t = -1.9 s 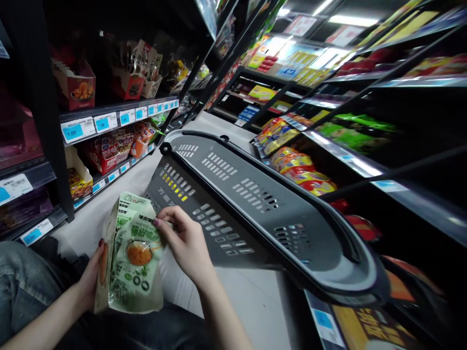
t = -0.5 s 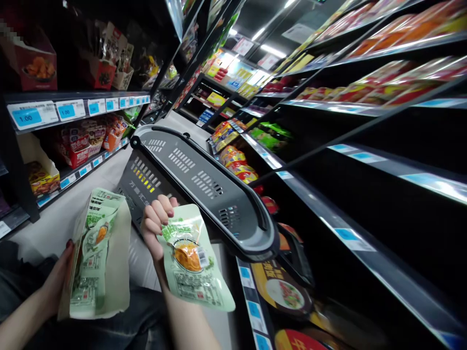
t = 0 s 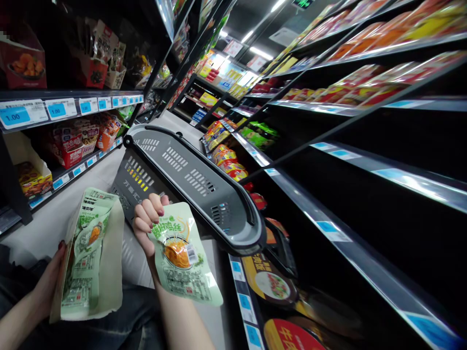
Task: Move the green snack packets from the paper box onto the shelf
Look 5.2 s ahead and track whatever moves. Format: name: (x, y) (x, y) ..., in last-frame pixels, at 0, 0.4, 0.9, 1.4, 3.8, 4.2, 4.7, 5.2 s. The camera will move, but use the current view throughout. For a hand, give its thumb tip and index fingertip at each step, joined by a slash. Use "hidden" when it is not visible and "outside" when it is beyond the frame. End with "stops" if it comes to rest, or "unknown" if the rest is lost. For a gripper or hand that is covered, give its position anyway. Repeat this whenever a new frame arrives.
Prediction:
green snack packet: (182, 255) (177, 264) (116, 255) (117, 253) hidden hidden hidden hidden
green snack packet: (88, 245) (88, 245) (87, 245) (88, 245) (88, 242) (96, 258) (115, 242) (114, 233)
left hand: (74, 247)/(77, 250) (74, 247)/(80, 250) (72, 244)/(90, 249) (72, 243)/(90, 249) (70, 239)/(91, 242) (74, 241)/(98, 248) (70, 238)/(96, 245) (71, 238)/(95, 243)
right hand: (161, 194)/(154, 215) (154, 191)/(147, 213) (126, 203)/(128, 214) (125, 201)/(127, 213) (104, 219)/(97, 210) (108, 240)/(105, 240) (135, 228)/(123, 227) (123, 225)/(120, 219)

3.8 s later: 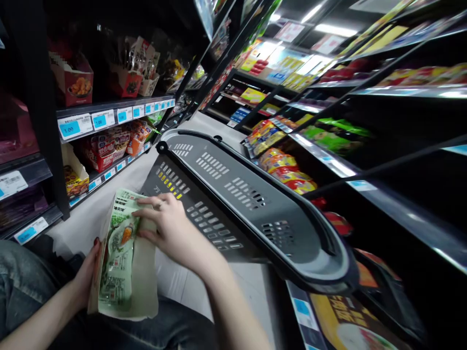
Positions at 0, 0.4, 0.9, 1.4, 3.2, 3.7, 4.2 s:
open green paper box: (126, 262) (127, 264) (123, 265) (126, 265) (125, 261) (127, 259) (118, 256)
green snack packet: (121, 245) (131, 263) (154, 250) (151, 241) (254, 207) hidden hidden
right hand: (141, 225)/(133, 215) (142, 246)/(139, 246) (178, 239)/(161, 236) (162, 233)/(156, 227) (287, 209)/(283, 211) (239, 182)/(236, 183) (122, 246)/(120, 254)

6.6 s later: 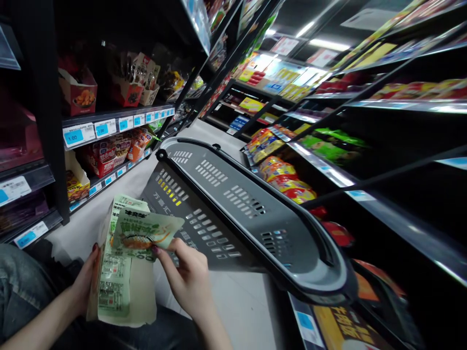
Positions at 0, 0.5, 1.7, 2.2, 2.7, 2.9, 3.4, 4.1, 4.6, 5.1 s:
open green paper box: (124, 267) (121, 269) (125, 279) (125, 273) (124, 269) (124, 268) (120, 271) (119, 275) (120, 276) (125, 269)
green snack packet: (114, 255) (115, 246) (120, 250) (123, 271) (124, 286) (129, 284) (149, 251) (152, 247) (153, 245) (170, 255)
right hand: (157, 246)/(159, 257) (162, 235)/(168, 244) (138, 235)/(138, 231) (130, 247)/(132, 240) (144, 279)/(137, 272) (143, 268)/(144, 264) (168, 224)/(164, 227) (171, 222)/(170, 225) (172, 222)/(171, 224) (182, 222)/(176, 223)

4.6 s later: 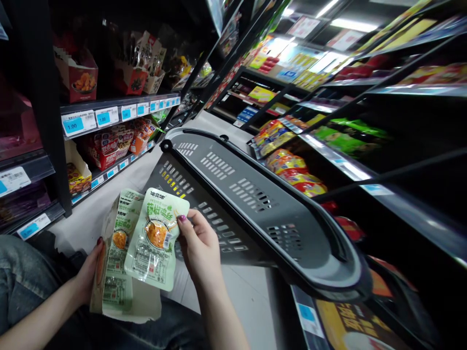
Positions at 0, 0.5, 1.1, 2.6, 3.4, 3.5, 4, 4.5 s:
open green paper box: (123, 267) (128, 261) (126, 261) (127, 260) (129, 272) (129, 273) (128, 258) (123, 258)
green snack packet: (156, 238) (174, 248) (234, 266) hidden hidden hidden hidden hidden
green snack packet: (118, 242) (119, 243) (119, 243) (119, 242) (130, 267) (129, 268) (129, 277) (150, 251)
left hand: (106, 239)/(126, 248) (107, 238)/(129, 251) (104, 241)/(123, 251) (106, 240)/(125, 249) (113, 249)/(131, 259) (113, 247)/(128, 258) (107, 239)/(130, 248) (105, 238)/(122, 243)
right hand: (177, 215)/(175, 217) (187, 215)/(180, 215) (235, 223)/(197, 224) (232, 170)/(224, 167) (134, 236)/(133, 235) (131, 242)/(131, 240) (141, 276)/(132, 277) (165, 227)/(164, 234)

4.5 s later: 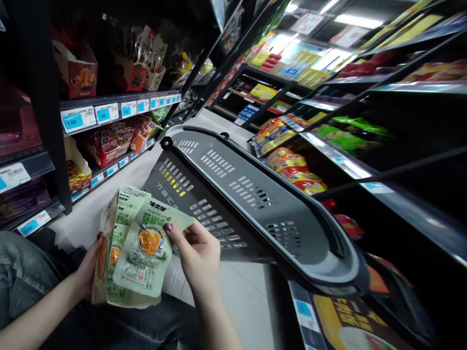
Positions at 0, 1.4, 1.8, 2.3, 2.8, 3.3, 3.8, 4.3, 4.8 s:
open green paper box: (123, 255) (121, 256) (124, 255) (123, 257) (125, 255) (129, 252) (129, 257) (129, 262) (123, 261)
green snack packet: (150, 247) (150, 246) (226, 265) (231, 269) (358, 193) hidden hidden hidden hidden
green snack packet: (115, 257) (115, 258) (114, 261) (114, 261) (115, 260) (116, 259) (121, 278) (130, 272) (157, 249)
right hand: (165, 223)/(163, 230) (162, 222)/(160, 222) (231, 222)/(193, 228) (224, 221)/(199, 227) (352, 197)/(349, 188) (235, 177)/(223, 174) (115, 247)/(115, 231) (153, 255)/(150, 257) (182, 216)/(180, 223)

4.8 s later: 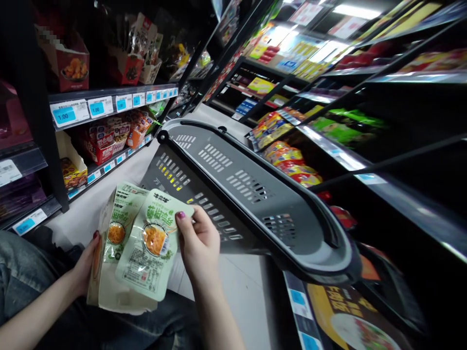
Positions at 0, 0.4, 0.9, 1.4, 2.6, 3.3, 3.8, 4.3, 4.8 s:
green snack packet: (153, 244) (150, 245) (215, 274) (225, 274) hidden hidden hidden hidden hidden
green snack packet: (117, 232) (117, 231) (117, 234) (116, 233) (116, 233) (120, 232) (125, 231) (131, 222) (133, 220)
left hand: (103, 232)/(125, 241) (104, 232)/(123, 240) (102, 234)/(123, 245) (102, 235)/(112, 244) (104, 235)/(117, 242) (105, 233)/(127, 243) (107, 237)/(128, 246) (109, 240)/(127, 247) (109, 240)/(128, 251)
right hand: (178, 210)/(176, 217) (170, 212)/(170, 220) (193, 208)/(178, 214) (212, 220)/(174, 208) unknown

